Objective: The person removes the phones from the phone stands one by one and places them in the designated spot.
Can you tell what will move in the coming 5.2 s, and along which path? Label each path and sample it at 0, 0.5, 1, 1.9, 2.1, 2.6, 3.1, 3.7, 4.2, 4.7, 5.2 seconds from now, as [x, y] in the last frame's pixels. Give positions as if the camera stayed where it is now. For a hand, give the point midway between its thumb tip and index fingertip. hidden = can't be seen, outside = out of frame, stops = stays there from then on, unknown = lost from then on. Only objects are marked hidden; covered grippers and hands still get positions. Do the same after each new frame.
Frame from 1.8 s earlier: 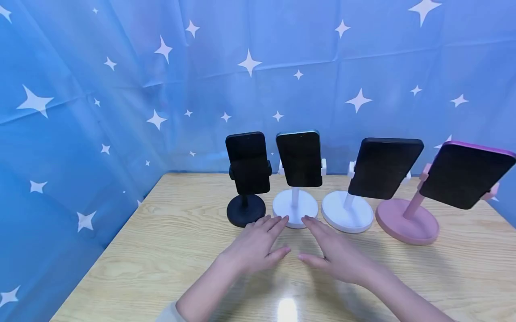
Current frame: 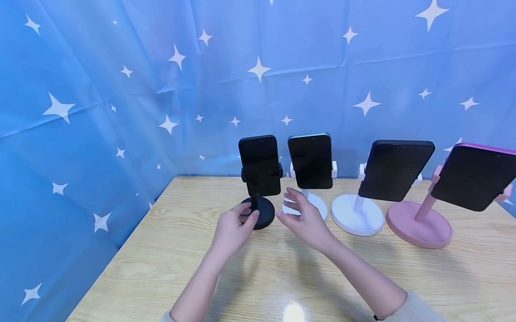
black phone: [260, 165] [260, 165] [260, 165] [260, 165] [260, 166] [260, 166] [259, 169] [262, 173] [268, 178] [283, 190] [314, 200]
black phone stand: [256, 201] [256, 201] [256, 201] [255, 201] [255, 202] [255, 202] [254, 205] [254, 211] [257, 219] [267, 235] [291, 245]
left hand: [262, 208] [256, 195] [254, 184] [255, 173] [255, 172] [256, 174] [255, 175] [256, 178] [260, 185] [273, 199] [301, 210]
right hand: [288, 201] [283, 190] [282, 181] [280, 173] [281, 170] [279, 171] [278, 174] [281, 176] [287, 184] [302, 200] [335, 212]

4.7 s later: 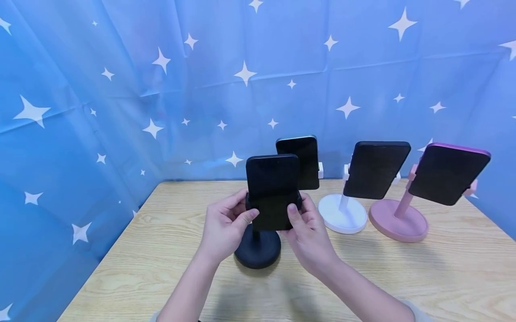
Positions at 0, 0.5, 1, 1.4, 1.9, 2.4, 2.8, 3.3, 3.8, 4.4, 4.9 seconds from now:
black phone: [273, 191] [303, 199] [336, 206] [359, 216] [366, 224] [364, 230] stops
black phone stand: [258, 236] [283, 245] [307, 251] [323, 258] [332, 263] [331, 265] [332, 265] [330, 264] [327, 265] stops
left hand: [264, 200] [291, 209] [323, 215] [342, 223] [348, 232] [347, 239] [347, 241] [349, 224] [361, 247] [353, 245] [350, 247]
right hand: [292, 200] [323, 210] [356, 214] [378, 226] [386, 234] [383, 239] [384, 237] [396, 231] [350, 210] [356, 207] [354, 207]

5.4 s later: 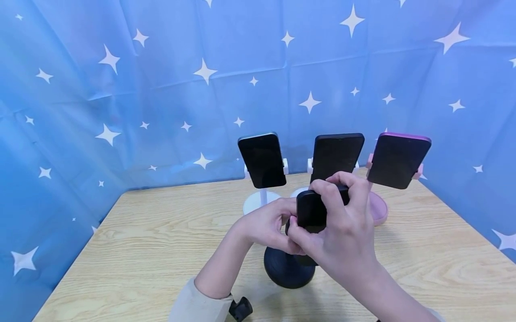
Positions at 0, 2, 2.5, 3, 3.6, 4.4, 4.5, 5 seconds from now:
black phone: [321, 224] [328, 248] [348, 253] [367, 258] [372, 260] [363, 279] stops
black phone stand: [291, 258] [294, 254] [301, 251] [302, 250] [282, 232] [224, 208] [221, 205] [215, 196]
left hand: [316, 241] [328, 227] [330, 227] [328, 225] [292, 204] [226, 176] [224, 174] [223, 164]
right hand: [311, 203] [330, 231] unknown

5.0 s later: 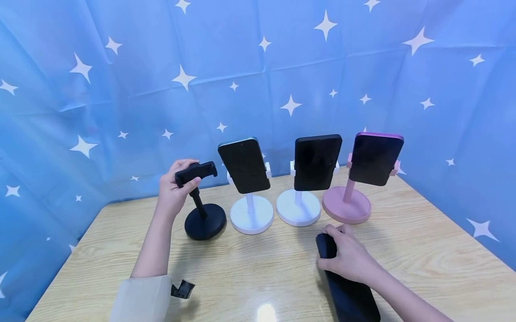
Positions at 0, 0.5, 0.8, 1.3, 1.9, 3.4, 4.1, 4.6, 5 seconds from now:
black phone: [347, 279] [343, 279] [339, 279] [331, 280] [327, 280] stops
left hand: [205, 170] [208, 172] [207, 174] [207, 176] [206, 176] [204, 178] [195, 177] [207, 200] [237, 198]
right hand: [325, 249] [322, 248] [318, 249] [312, 250] [309, 251] [308, 255] [309, 255] [296, 236] [288, 224]

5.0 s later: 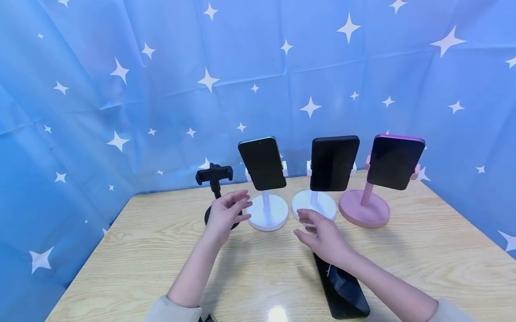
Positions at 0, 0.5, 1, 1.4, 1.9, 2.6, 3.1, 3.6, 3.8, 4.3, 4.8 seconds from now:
phone with light blue edge: [263, 163] [263, 163] [263, 163] [263, 163] [262, 164] [265, 167] [270, 178] [276, 197] [277, 203] [276, 212] [276, 214]
white phone stand: [266, 199] [266, 199] [266, 199] [266, 199] [266, 200] [267, 202] [267, 218] [269, 236] [270, 241] [270, 246] [270, 247]
left hand: [253, 195] [259, 185] [257, 173] [259, 169] [260, 169] [261, 172] [264, 184] [269, 205] [270, 211] [269, 222] [270, 223]
right hand: [303, 222] [297, 197] [293, 173] [290, 165] [287, 167] [290, 172] [297, 184] [303, 203] [304, 209] [301, 216] [302, 218]

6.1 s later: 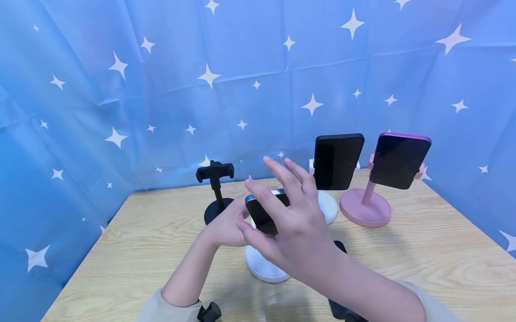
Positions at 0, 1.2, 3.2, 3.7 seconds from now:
phone with light blue edge: [271, 213] [268, 204] [273, 224] [284, 237]

